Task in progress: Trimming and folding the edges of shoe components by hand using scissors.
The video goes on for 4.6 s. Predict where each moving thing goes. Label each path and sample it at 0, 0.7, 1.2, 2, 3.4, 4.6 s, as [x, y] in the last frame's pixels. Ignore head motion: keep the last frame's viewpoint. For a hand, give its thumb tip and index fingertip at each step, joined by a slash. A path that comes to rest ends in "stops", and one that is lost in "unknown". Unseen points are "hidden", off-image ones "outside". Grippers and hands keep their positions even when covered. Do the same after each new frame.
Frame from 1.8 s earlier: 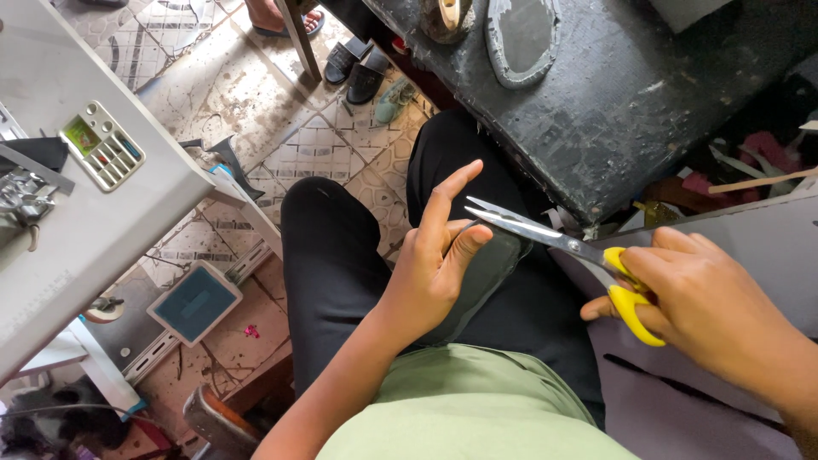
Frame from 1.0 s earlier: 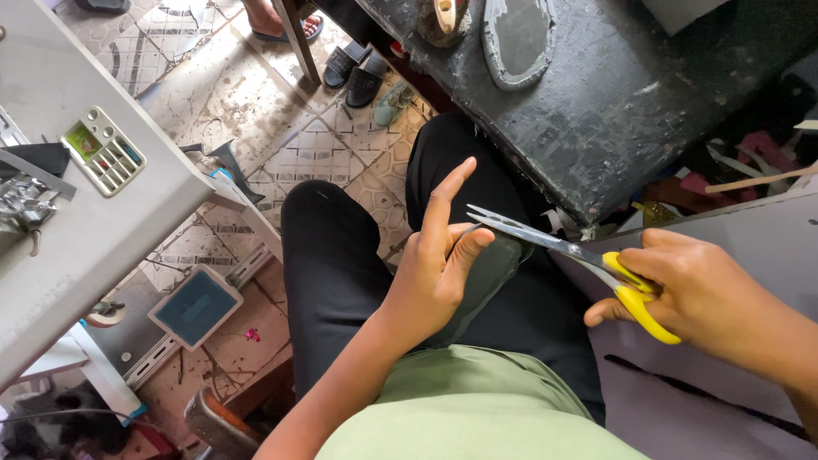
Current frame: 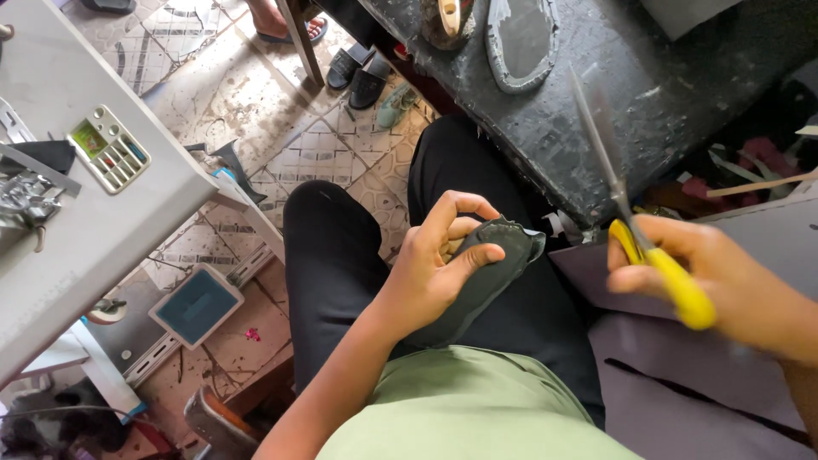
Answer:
yellow-handled scissors: [621, 198] [637, 170] [649, 83] [634, 86] stops
dark grey shoe insole: [470, 291] [468, 294] [467, 291] [471, 292] [473, 315] [471, 313]
left hand: [502, 251]/[492, 218] [488, 239]/[484, 216] [484, 241]/[481, 212] [490, 245]/[480, 220] [494, 280]/[482, 250] [487, 274]/[479, 249]
right hand: [596, 296]/[619, 259] [615, 231]/[678, 203] [654, 146]/[708, 110] [498, 243]/[500, 215] [503, 276]/[505, 262] [507, 247]/[501, 249]

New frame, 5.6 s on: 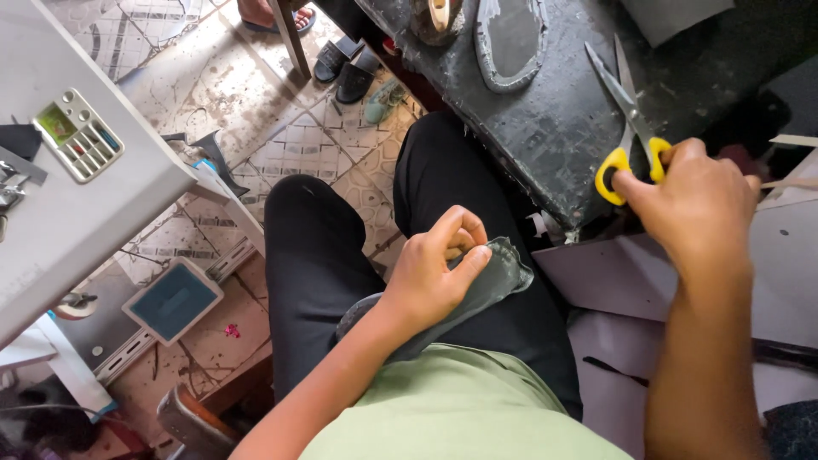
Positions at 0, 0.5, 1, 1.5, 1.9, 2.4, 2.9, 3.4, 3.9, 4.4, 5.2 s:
yellow-handled scissors: [633, 118] [578, 172] [551, 203] [599, 207] [618, 216] [595, 254] [567, 270] [564, 270] [564, 269] [569, 269] [609, 238]
dark grey shoe insole: [454, 307] [454, 311] [451, 308] [451, 308] [451, 308] [427, 284] [412, 255] [410, 256] [409, 255] [410, 255] [403, 253]
left hand: [488, 250]/[476, 240] [516, 251]/[509, 230] [474, 181]/[474, 174] [403, 172]/[377, 190] [506, 266]/[479, 260] [486, 254]/[474, 251] [479, 221]/[471, 213] [486, 225]/[476, 216] [485, 226]/[476, 217] [486, 227]/[478, 217] [489, 232]/[486, 188]
right hand: [621, 178]/[675, 166] [585, 238]/[630, 215] [568, 266]/[609, 221] [604, 269]/[644, 240] [600, 273]/[637, 249] [574, 324]/[595, 268] [563, 352]/[587, 317] [568, 352]/[588, 323] [569, 348]/[598, 316] [587, 333]/[604, 311] [597, 320]/[640, 277]

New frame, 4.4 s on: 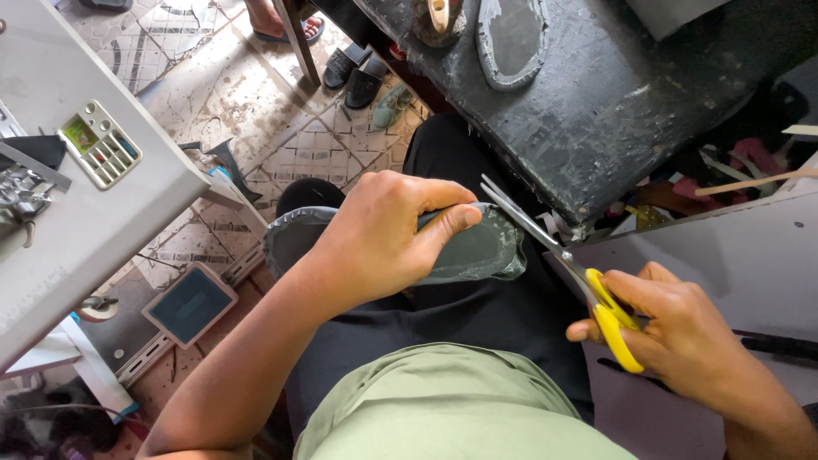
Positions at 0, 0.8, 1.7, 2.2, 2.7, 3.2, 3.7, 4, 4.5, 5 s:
yellow-handled scissors: [567, 261] [607, 228] [598, 242] [597, 245] [598, 245] [659, 166] [616, 84] [601, 90] stops
dark grey shoe insole: [403, 245] [396, 243] [396, 253] [399, 253] [400, 251] [407, 241] [443, 259] [474, 272] [481, 296] [465, 302]
left hand: [478, 216]/[471, 207] [480, 221]/[477, 178] [487, 252]/[483, 122] [489, 252]/[492, 123] [491, 255]/[495, 126] [489, 235]/[491, 127] [497, 225]/[489, 208] [514, 243]/[506, 220] [502, 249]/[510, 249] [490, 235]/[493, 249]
right hand: [587, 325]/[604, 303] [596, 310]/[639, 267] [626, 308]/[665, 273] [614, 308]/[656, 277] [612, 305]/[652, 272] [637, 236]/[685, 233] [648, 144]/[672, 118] [587, 172]/[593, 157] [530, 234]/[529, 220] [506, 241]/[508, 232]

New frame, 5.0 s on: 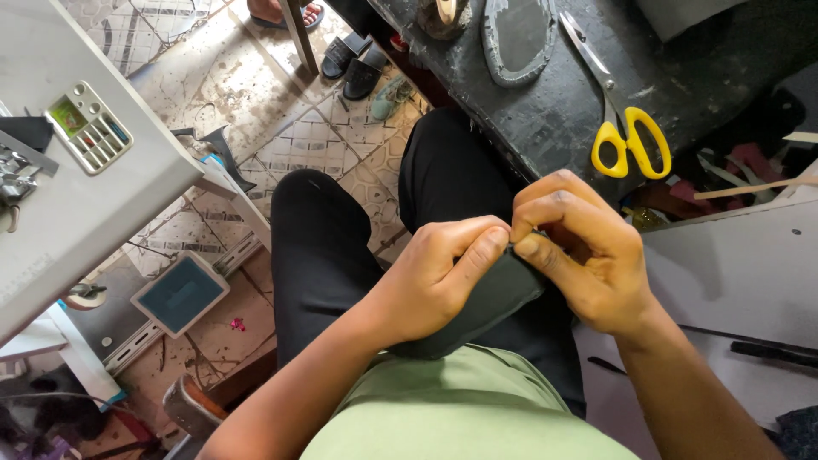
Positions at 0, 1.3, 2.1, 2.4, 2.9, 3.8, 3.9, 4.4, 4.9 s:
dark grey shoe insole: [476, 304] [460, 310] [440, 297] [436, 303] [430, 301] [432, 296] stops
left hand: [502, 237]/[503, 251] [474, 252]/[482, 263] [447, 238]/[468, 251] [452, 247]/[464, 251] [444, 269]/[458, 246] [463, 269]/[466, 242] stops
right hand: [518, 244]/[520, 235] [500, 267]/[475, 260] [494, 253]/[507, 189] [486, 252]/[500, 193] [484, 245]/[500, 191] [500, 255]/[482, 220] [483, 256]/[479, 226] [478, 255]/[486, 241] [488, 265]/[482, 252]

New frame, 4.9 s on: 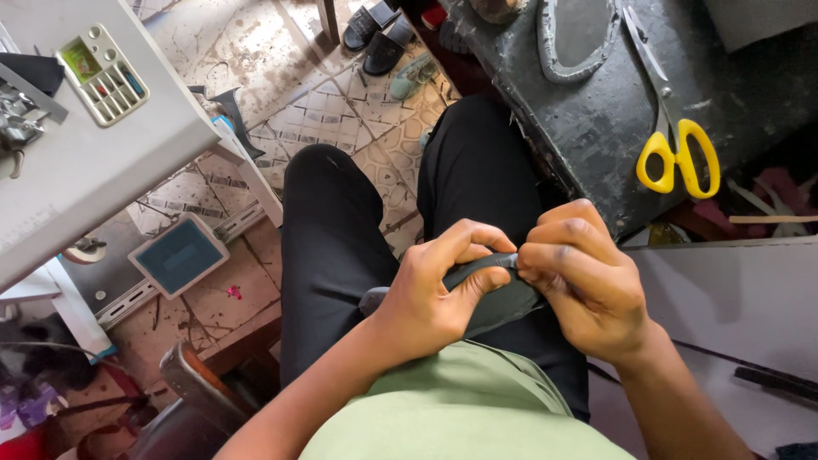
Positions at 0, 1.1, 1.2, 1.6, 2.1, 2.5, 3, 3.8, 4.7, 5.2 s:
left hand: [508, 274]/[503, 246] [504, 274]/[468, 236] [504, 274]/[468, 235] [497, 273]/[461, 239] [511, 277]/[498, 240] [511, 283]/[500, 248] [504, 279]/[465, 248] [508, 277]/[495, 244] [514, 260]/[513, 246] [502, 261]/[476, 236]
right hand: [528, 271]/[526, 257] [515, 266]/[515, 244] [514, 267]/[512, 249] [515, 287]/[501, 272] [518, 271]/[527, 239] [522, 267]/[532, 254] [524, 281]/[524, 264] [531, 260]/[527, 244] [522, 262]/[529, 249] [515, 270]/[520, 251]

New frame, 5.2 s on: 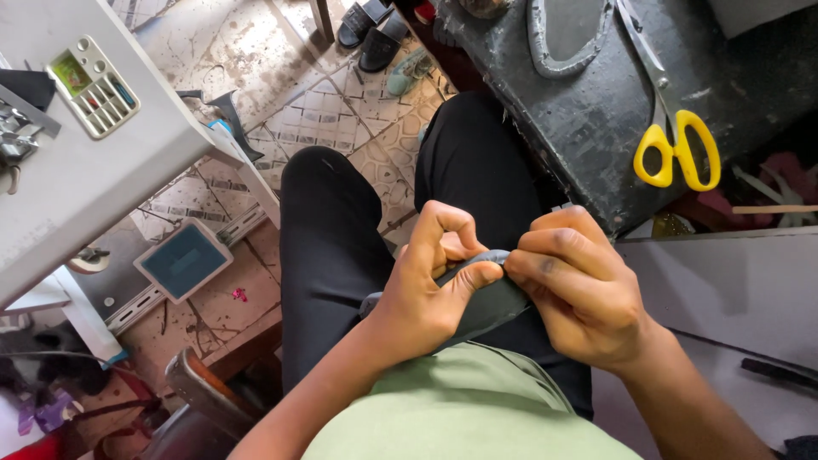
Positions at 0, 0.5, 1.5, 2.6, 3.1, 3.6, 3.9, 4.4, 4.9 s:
left hand: [497, 266]/[469, 241] [517, 286]/[492, 255] [510, 283]/[473, 250] [507, 274]/[505, 244] [505, 273]/[502, 243] [495, 254]/[494, 238] [494, 246]/[498, 238] [492, 234]/[490, 212] [511, 286]/[497, 242]
right hand: [509, 275]/[513, 256] [585, 248]/[573, 237] [520, 263]/[510, 255] [525, 270]/[529, 250] [521, 240]/[529, 243] [516, 257]/[520, 236] [517, 262]/[521, 255] [525, 252]/[522, 245] [517, 257]/[521, 243]

